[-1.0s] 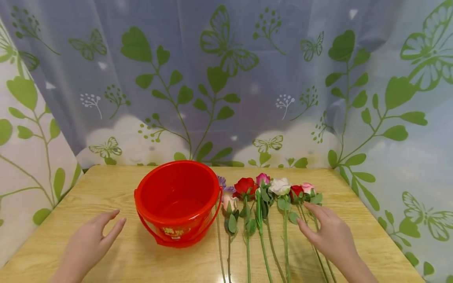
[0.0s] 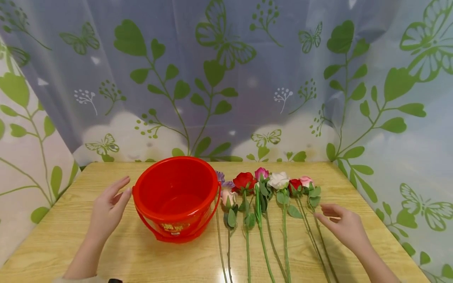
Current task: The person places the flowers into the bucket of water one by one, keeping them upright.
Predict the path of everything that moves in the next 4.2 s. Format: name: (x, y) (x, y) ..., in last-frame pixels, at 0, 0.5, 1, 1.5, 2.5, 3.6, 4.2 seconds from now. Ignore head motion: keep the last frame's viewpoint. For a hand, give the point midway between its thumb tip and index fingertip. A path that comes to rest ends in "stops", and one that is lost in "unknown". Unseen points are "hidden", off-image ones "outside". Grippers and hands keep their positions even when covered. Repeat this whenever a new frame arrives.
light pink rose: (307, 186) (307, 186) (307, 186) (307, 186) (312, 182) (314, 165) (302, 160)
right hand: (311, 207) (314, 211) (313, 215) (310, 217) (315, 214) (316, 204) (304, 202)

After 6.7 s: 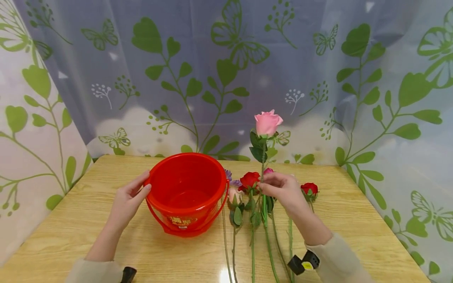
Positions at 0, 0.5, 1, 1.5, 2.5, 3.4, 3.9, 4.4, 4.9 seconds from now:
light pink rose: (266, 135) (270, 129) (286, 106) (311, 76) (259, 86) (217, 121) (208, 128) (204, 131) (201, 129)
right hand: (258, 182) (257, 174) (261, 157) (270, 135) (231, 138) (210, 161) (205, 167) (203, 170) (201, 171)

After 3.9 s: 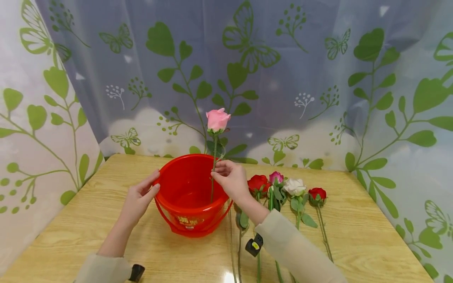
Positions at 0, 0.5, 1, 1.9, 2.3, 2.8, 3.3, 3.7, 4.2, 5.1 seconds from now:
light pink rose: (217, 130) (213, 132) (211, 130) (206, 133) stops
right hand: (213, 169) (211, 171) (210, 172) (244, 179) (270, 186) (298, 196) (313, 204) (316, 211) (320, 215) (318, 224)

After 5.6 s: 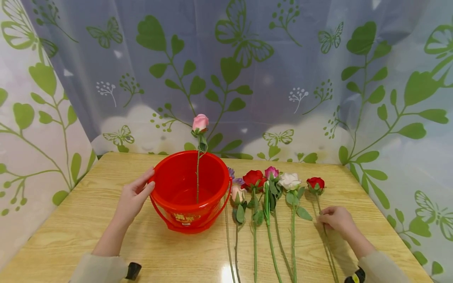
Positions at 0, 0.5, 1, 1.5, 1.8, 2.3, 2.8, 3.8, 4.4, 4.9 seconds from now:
small red rose: (316, 187) (318, 174) (314, 154) (317, 137) (320, 129) (328, 114) (314, 108) (243, 120) (228, 125) (223, 129)
right hand: (315, 214) (314, 201) (306, 183) (294, 167) (294, 157) (290, 140) (272, 133) (225, 153) (217, 157) (213, 159)

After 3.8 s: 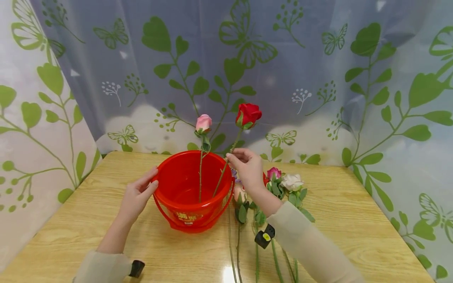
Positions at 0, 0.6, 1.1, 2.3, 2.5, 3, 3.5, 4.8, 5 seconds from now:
small red rose: (246, 120) (231, 126) (226, 129) (218, 130) stops
right hand: (228, 153) (220, 157) (216, 159) (224, 163) (231, 169) (252, 185) (268, 195) (295, 220) (295, 221)

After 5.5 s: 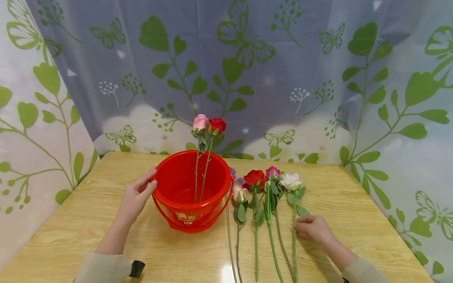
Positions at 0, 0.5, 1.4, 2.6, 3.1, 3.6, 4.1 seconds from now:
white rose: (292, 187) (291, 187) (298, 171) (296, 128) (305, 106) (322, 89) (329, 76)
right hand: (292, 219) (291, 219) (296, 209) (282, 180) (279, 164) (279, 147) (271, 128)

